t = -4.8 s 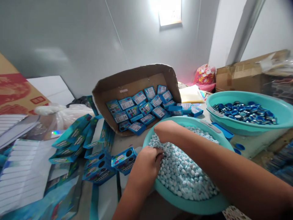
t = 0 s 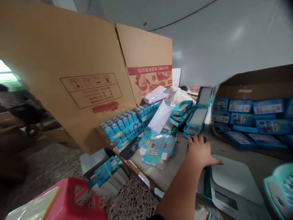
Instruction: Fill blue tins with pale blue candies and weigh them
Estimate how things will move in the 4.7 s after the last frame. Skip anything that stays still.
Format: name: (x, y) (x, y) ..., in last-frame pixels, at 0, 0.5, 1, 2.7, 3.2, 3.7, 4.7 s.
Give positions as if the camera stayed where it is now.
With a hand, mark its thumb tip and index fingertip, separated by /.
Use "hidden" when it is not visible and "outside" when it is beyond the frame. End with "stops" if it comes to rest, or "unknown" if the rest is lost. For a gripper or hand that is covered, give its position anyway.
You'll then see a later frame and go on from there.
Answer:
blue candy tin: (198, 144) (195, 146) hidden (198, 151) stops
left hand: (223, 164)/(209, 140) (214, 155)/(209, 142) (219, 152)/(211, 134) outside outside outside outside

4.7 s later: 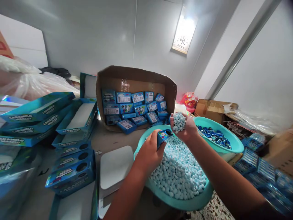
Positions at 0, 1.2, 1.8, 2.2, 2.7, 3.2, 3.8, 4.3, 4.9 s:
blue candy tin: (163, 137) (168, 130) (167, 132) (167, 131) (166, 130) (165, 129) (163, 130) (163, 132) (163, 133)
handful of pale blue candies: (179, 122) (180, 122) (176, 123) (174, 123) (172, 126) hidden hidden hidden hidden
left hand: (164, 142)/(162, 132) (169, 136)/(168, 128) (170, 137)/(172, 127) (168, 135)/(170, 130) (168, 135)/(166, 126) (167, 134)/(166, 126) (168, 134)/(165, 126) (168, 136)/(165, 126) (168, 137)/(163, 131)
right hand: (179, 114)/(178, 113) (184, 112)/(183, 112) (181, 113)/(179, 115) (179, 114)/(176, 115) (176, 115)/(171, 121) (179, 110)/(168, 120) (169, 126)/(165, 126) (167, 127)/(166, 125) (165, 122)/(165, 125)

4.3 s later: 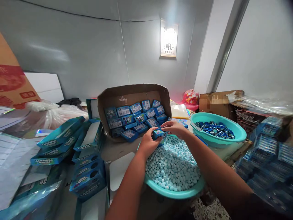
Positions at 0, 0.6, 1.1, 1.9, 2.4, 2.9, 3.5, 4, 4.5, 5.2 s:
handful of pale blue candies: hidden hidden hidden hidden hidden hidden (169, 118) (169, 121) (168, 122) (168, 124)
left hand: (162, 137)/(159, 129) (162, 138)/(158, 134) (161, 137)/(155, 134) (158, 136)/(151, 133) (156, 140)/(151, 130) (156, 139)/(148, 124) (157, 144)/(157, 129) (157, 145)/(159, 129) (157, 145)/(160, 130) (155, 145)/(163, 132)
right hand: (160, 129)/(160, 128) (158, 125)/(160, 127) (162, 129)/(164, 136) (160, 142)/(159, 142) (161, 135)/(156, 143) unknown

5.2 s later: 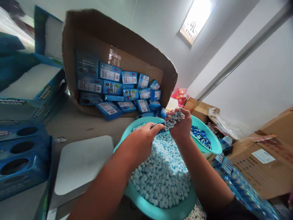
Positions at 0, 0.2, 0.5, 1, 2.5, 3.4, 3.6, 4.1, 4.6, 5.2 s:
blue candy tin: (160, 128) (160, 127) (160, 127) (157, 124) (155, 124) (118, 126) (88, 141) (85, 158) (85, 158) (91, 153)
handful of pale blue candies: (174, 120) (175, 118) (176, 118) (166, 119) hidden hidden hidden hidden hidden hidden
left hand: (148, 139)/(164, 127) (149, 139)/(165, 128) (150, 137)/(162, 125) (147, 133)/(160, 123) (147, 134)/(158, 121) (123, 134)/(109, 119) (90, 145)/(75, 134) (74, 156)/(81, 137) (29, 144)/(38, 124) (86, 158)/(85, 138)
right hand: (180, 109)/(179, 112) (183, 109)/(181, 112) (183, 107)/(179, 111) (185, 106)/(172, 112) (169, 112)/(159, 120) (158, 113)/(147, 115) (131, 145)/(132, 137) (139, 144)/(138, 145) (146, 133)/(149, 135) (147, 126)/(146, 128)

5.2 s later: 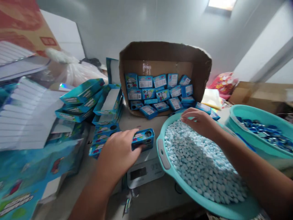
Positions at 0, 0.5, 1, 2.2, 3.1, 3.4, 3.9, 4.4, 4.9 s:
blue candy tin: (143, 139) (172, 106) (182, 120) (145, 138) (143, 139) (143, 139) (170, 125) (151, 133) (137, 139)
left hand: (141, 142)/(139, 129) (180, 122)/(184, 120) (173, 124)/(179, 114) (143, 139)/(136, 124) (113, 132)/(116, 125) (132, 137)/(129, 127) (164, 133)/(174, 127) (147, 140)/(144, 129) (118, 130)/(120, 125)
right hand: (182, 119)/(181, 122) (189, 108)/(182, 113) (187, 103)/(181, 114) (179, 135)/(174, 130) (185, 123)/(181, 123) (181, 135)/(177, 129) (183, 109)/(176, 122) (182, 116)/(174, 125) (179, 140)/(174, 135)

